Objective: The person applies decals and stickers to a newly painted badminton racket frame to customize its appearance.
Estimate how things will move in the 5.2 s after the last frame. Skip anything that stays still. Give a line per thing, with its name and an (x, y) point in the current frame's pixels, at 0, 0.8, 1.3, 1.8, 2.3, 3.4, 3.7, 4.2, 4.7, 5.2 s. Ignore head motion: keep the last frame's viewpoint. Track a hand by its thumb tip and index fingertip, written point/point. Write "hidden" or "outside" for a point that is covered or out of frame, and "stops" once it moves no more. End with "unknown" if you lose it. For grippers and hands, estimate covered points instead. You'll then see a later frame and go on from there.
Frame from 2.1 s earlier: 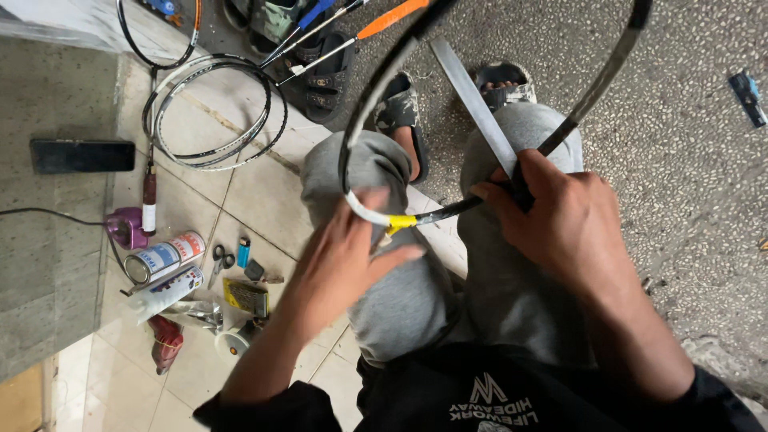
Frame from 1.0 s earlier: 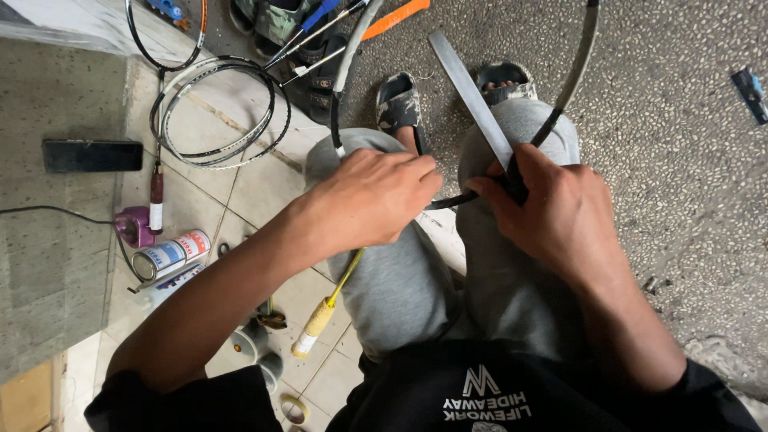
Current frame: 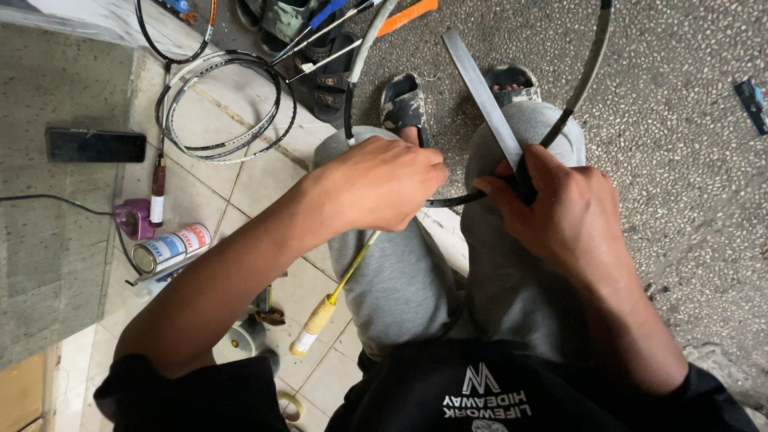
unstrung badminton racket with yellow shaft and grip: (396, 199) (394, 202) (395, 202) (394, 205) (403, 206) (413, 226) (407, 217) (401, 202) (410, 208) (418, 219)
flat metal file with dark handle: (491, 109) (488, 111) (487, 110) (485, 111) (491, 107) (546, 102) (488, 228) (460, 248) (462, 245) (447, 165)
left hand: (412, 186)/(423, 185) (397, 206)/(405, 207) (401, 192)/(405, 202) (411, 197)/(420, 196) (391, 218)/(376, 228) (409, 246)/(409, 228) (408, 227)/(409, 207) (400, 206)/(406, 199) (411, 214)/(416, 205) (424, 225)/(422, 211)
right hand: (487, 185)/(521, 184) (487, 185)/(522, 184) (485, 187)/(520, 186) (486, 186)/(523, 189) (487, 184)/(534, 188) (499, 214)/(538, 229) (515, 304)/(518, 238) (490, 319)/(483, 270) (488, 322)/(483, 271) (475, 250)/(467, 193)

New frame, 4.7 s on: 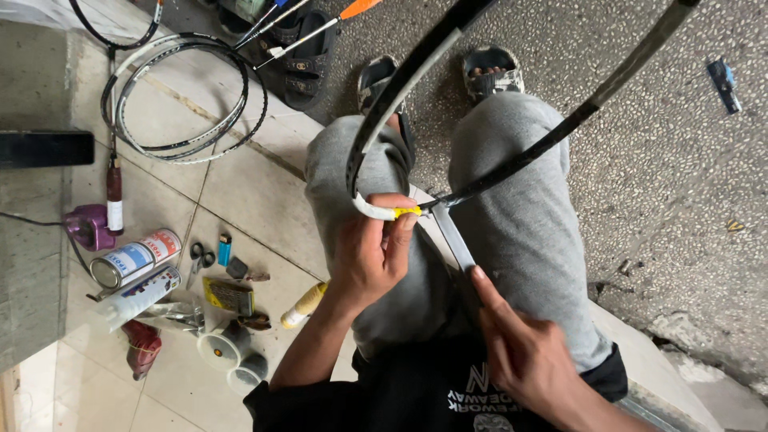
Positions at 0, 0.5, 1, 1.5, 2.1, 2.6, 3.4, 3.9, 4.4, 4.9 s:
unstrung badminton racket with yellow shaft and grip: (406, 212) (414, 223) (413, 221) (413, 227) (411, 219) (410, 219) (408, 217) (406, 213) (408, 218) (408, 235)
flat metal file with dark handle: (457, 244) (443, 164) (455, 249) (454, 173) (451, 228) (475, 239) (439, 226) (436, 216) (436, 211) (422, 214)
left hand: (408, 220)/(411, 209) (422, 230)/(418, 214) (408, 227)/(413, 211) (419, 235)/(413, 219) (417, 227)/(416, 208) (412, 228)/(413, 212) (412, 225)/(412, 213) (409, 220)/(410, 210) (411, 225)/(414, 212) (411, 245)/(408, 227)
right hand: (487, 322)/(480, 270) (475, 253)/(465, 193) (483, 316)/(475, 268) (488, 267)/(478, 203) (478, 302)/(467, 250) (497, 325)/(495, 270) (460, 306)/(456, 251) (456, 293)/(456, 237) (457, 293)/(455, 237) (458, 290)/(440, 244)

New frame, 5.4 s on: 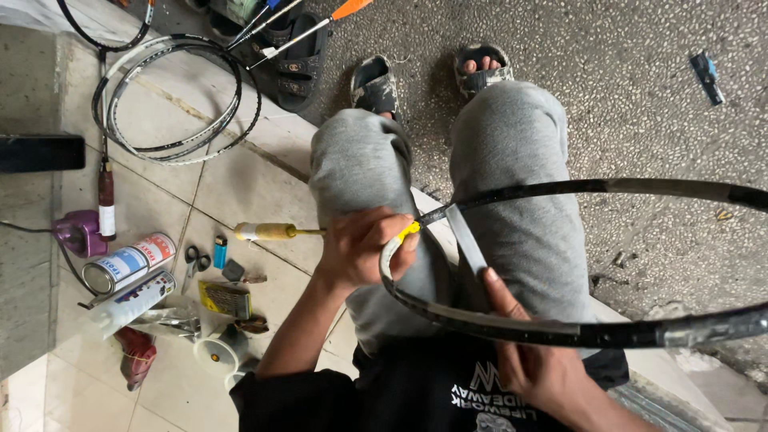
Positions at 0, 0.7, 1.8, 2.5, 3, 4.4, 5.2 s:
unstrung badminton racket with yellow shaft and grip: (408, 230) (420, 234) (425, 254) (427, 260) (425, 255) (418, 243) (409, 236)
flat metal file with dark handle: (469, 244) (419, 193) (431, 174) (419, 202) (470, 261) (442, 215) (439, 219)
left hand: (413, 237)/(407, 223) (423, 242)/(419, 230) (429, 234)/(405, 259) (428, 234)/(413, 255) (435, 251)/(410, 253) (428, 240)/(411, 238) (420, 235)/(409, 229)
right hand: (499, 330)/(492, 275) (458, 267)/(440, 212) (474, 258)/(457, 200) (476, 275)/(442, 222) (513, 333)/(495, 284) (467, 286)/(462, 235) (461, 299)/(459, 242)

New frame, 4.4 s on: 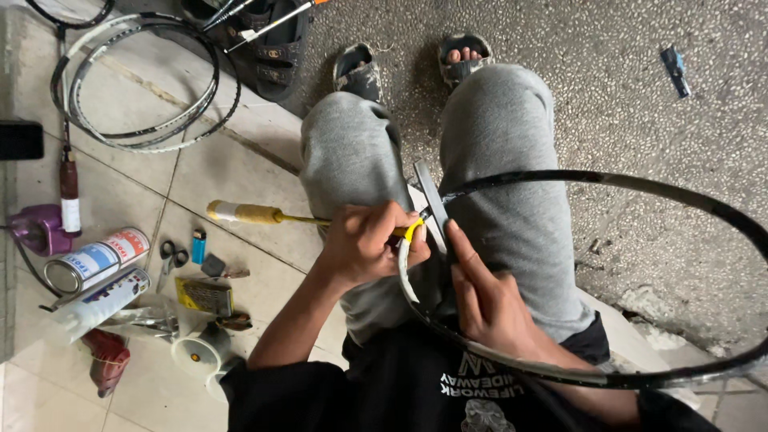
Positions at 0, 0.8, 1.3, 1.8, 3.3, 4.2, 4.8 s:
unstrung badminton racket with yellow shaft and grip: (412, 229) (402, 222) (401, 222) (403, 238) (275, 309) (342, 222) (357, 228)
flat metal file with dark handle: (433, 202) (431, 205) (435, 203) (430, 230) (632, 31) (668, 96) (683, 104)
left hand: (421, 225)/(404, 224) (413, 222)/(402, 215) (411, 220)/(400, 216) (412, 233)/(397, 233) (283, 297)/(264, 324) (416, 251)/(353, 224) (399, 237)/(364, 256)
right hand: (460, 272)/(454, 222) (454, 285)/(451, 229) (469, 289)/(448, 240) (470, 302)/(458, 253) (589, 101)/(580, 145) (494, 194)/(547, 205) (499, 189)/(546, 200)

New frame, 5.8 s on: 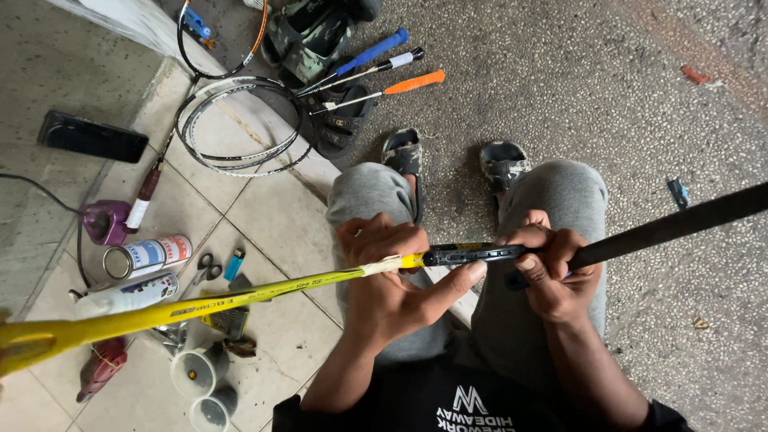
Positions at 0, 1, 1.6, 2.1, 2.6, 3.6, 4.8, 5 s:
unstrung badminton racket with yellow shaft and grip: (410, 260) (417, 227) (428, 233) (433, 230) (443, 232) (434, 243) (420, 270) (427, 270)
flat metal file with dark handle: (666, 229) (644, 213) (659, 222) (667, 229) (675, 225) (701, 238) (670, 263) (671, 242)
left hand: (476, 264)/(413, 276) (448, 235)/(469, 211) (475, 227)/(472, 259) (482, 236)/(479, 241) (481, 242)/(491, 239) (467, 284)/(436, 231) (440, 252)/(433, 272) (477, 278)/(461, 255)
right hand: (521, 259)/(556, 276) (516, 239)/(547, 260) (527, 244)/(558, 267) (536, 246)/(564, 269) (530, 239)/(561, 273) (545, 246)/(576, 274) (519, 258)/(557, 280) (524, 249)/(561, 274)

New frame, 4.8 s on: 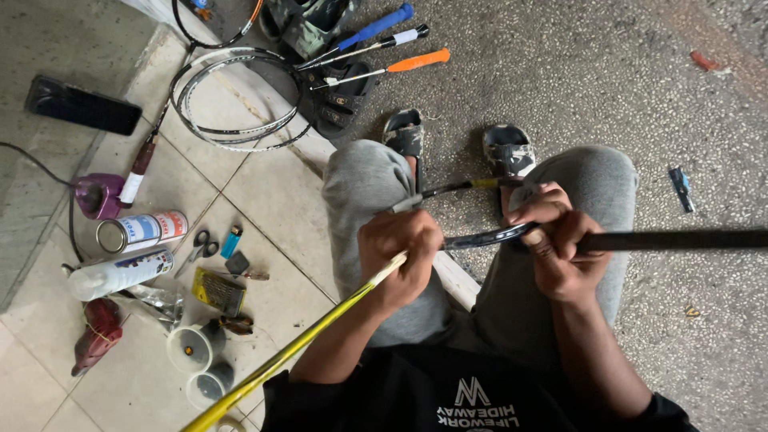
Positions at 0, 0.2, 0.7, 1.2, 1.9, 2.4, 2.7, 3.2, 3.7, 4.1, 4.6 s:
unstrung badminton racket with yellow shaft and grip: (422, 245) (430, 244) (419, 203) (423, 177) (420, 181) (411, 184) (414, 204) (422, 243) (420, 253) (418, 256) (393, 178)
flat metal file with dark handle: (678, 240) (680, 219) (674, 154) (630, 128) (623, 136) (679, 159) (688, 203) (602, 156) (582, 162) (585, 164) (514, 194)
left hand: (444, 225)/(435, 246) (482, 251)/(466, 227) (442, 218)/(453, 189) (430, 185)/(437, 164) (466, 190)/(421, 176) (436, 192)/(417, 178) (440, 213)/(422, 198) (447, 244)/(431, 233) (449, 259)/(433, 244) (450, 259)/(436, 247) (431, 215)/(446, 190)
right hand: (523, 235)/(560, 258) (529, 225)/(565, 251) (531, 205)/(566, 239) (536, 196)/(576, 212) (531, 196)/(567, 216) (565, 179)/(580, 204) (579, 226)/(596, 249) (538, 214)/(548, 182) (523, 219)/(532, 208) (520, 221)/(528, 209) (475, 239)/(487, 231)

